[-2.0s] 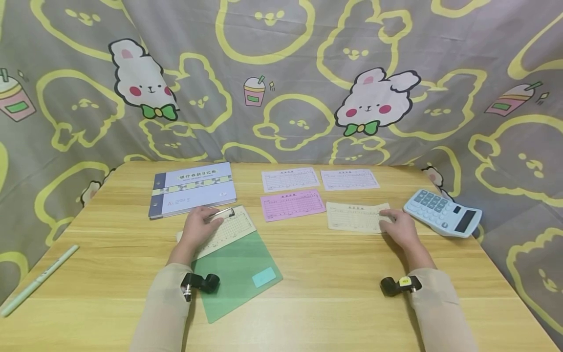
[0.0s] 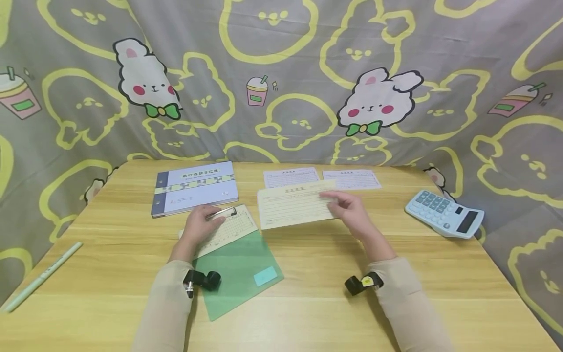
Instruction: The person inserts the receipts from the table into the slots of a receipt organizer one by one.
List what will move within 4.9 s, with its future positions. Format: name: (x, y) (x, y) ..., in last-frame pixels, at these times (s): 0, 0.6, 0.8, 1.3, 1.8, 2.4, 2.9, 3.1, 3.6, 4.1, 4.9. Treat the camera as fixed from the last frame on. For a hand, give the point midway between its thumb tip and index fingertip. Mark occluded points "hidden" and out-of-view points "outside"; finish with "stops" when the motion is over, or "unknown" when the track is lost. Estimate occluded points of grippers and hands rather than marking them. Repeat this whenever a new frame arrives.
pale yellow receipt: (298, 203) (257, 231) (249, 233) (230, 237) (225, 237) (225, 236) (226, 236) (226, 236) (226, 236) (225, 234) (223, 231)
right hand: (325, 201) (280, 218) (272, 218) (251, 225) (244, 227) (243, 226) (244, 231) (247, 236) (247, 238) (248, 235) (247, 232)

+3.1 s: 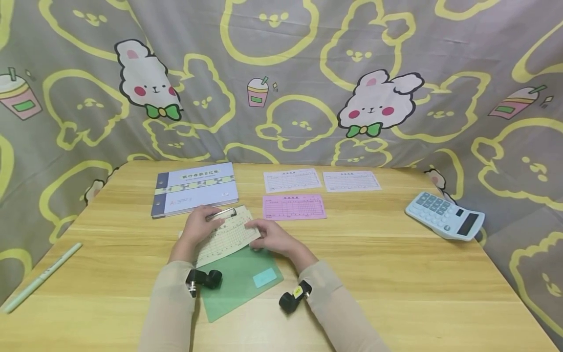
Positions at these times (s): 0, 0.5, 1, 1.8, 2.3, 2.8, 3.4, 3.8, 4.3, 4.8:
right hand: (246, 237) (247, 239) (248, 237) (247, 233) (244, 234) (244, 233) (269, 220) (305, 204) (317, 202) (322, 204)

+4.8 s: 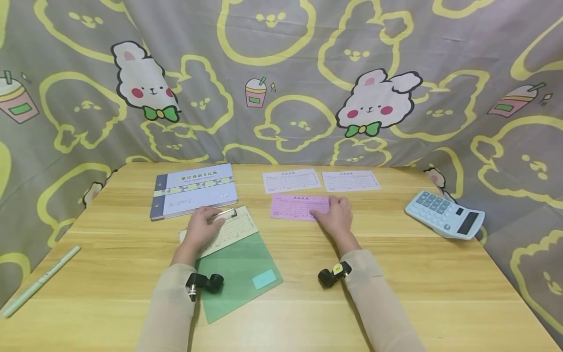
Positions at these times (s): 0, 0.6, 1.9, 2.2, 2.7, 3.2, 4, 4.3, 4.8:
pink receipt: (301, 208) (303, 210) (302, 216) (304, 219) (299, 219) (299, 221) (278, 220) (261, 230) (253, 234)
right hand: (322, 205) (325, 208) (325, 207) (327, 207) (321, 212) (322, 214) (303, 216) (286, 219) (279, 228)

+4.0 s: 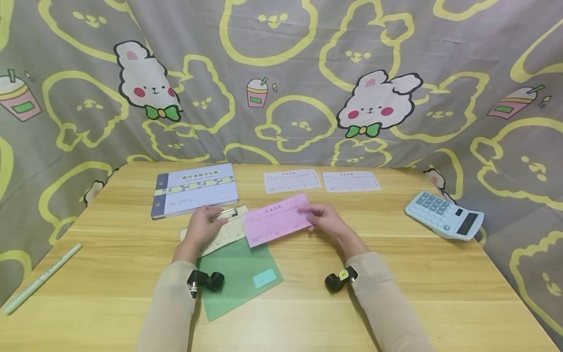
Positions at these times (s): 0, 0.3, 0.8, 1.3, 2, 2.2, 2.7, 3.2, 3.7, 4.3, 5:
pink receipt: (278, 220) (261, 229) (254, 233) (237, 237) (227, 235) (227, 234) (221, 232) stops
right hand: (304, 216) (287, 219) (280, 227) (264, 230) (250, 231) (249, 230) (247, 228) (245, 227) (245, 225) (283, 208) (351, 171)

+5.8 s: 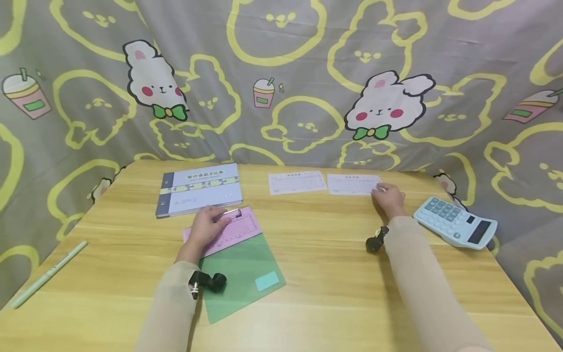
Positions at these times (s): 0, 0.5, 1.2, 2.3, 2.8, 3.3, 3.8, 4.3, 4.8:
white receipt: (355, 185) (353, 192) (351, 200) (347, 213) (345, 214) (341, 215) (335, 220) (319, 218) (287, 223)
right hand: (378, 187) (374, 194) (373, 199) (374, 202) (370, 208) (366, 212) (361, 219) (345, 214) (314, 214)

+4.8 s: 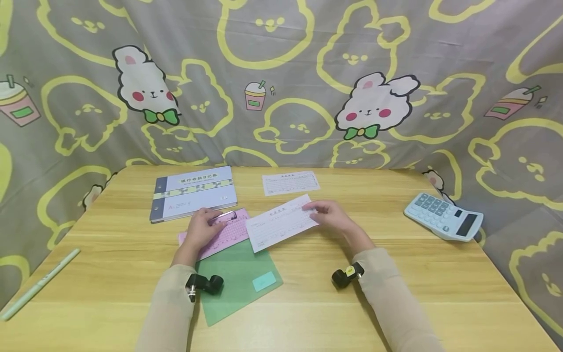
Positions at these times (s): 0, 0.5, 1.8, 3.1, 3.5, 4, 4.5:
white receipt: (282, 223) (260, 233) (245, 238) (239, 237) (236, 238) (234, 238) (231, 236)
right hand: (308, 213) (286, 221) (270, 224) (267, 224) (262, 226) stops

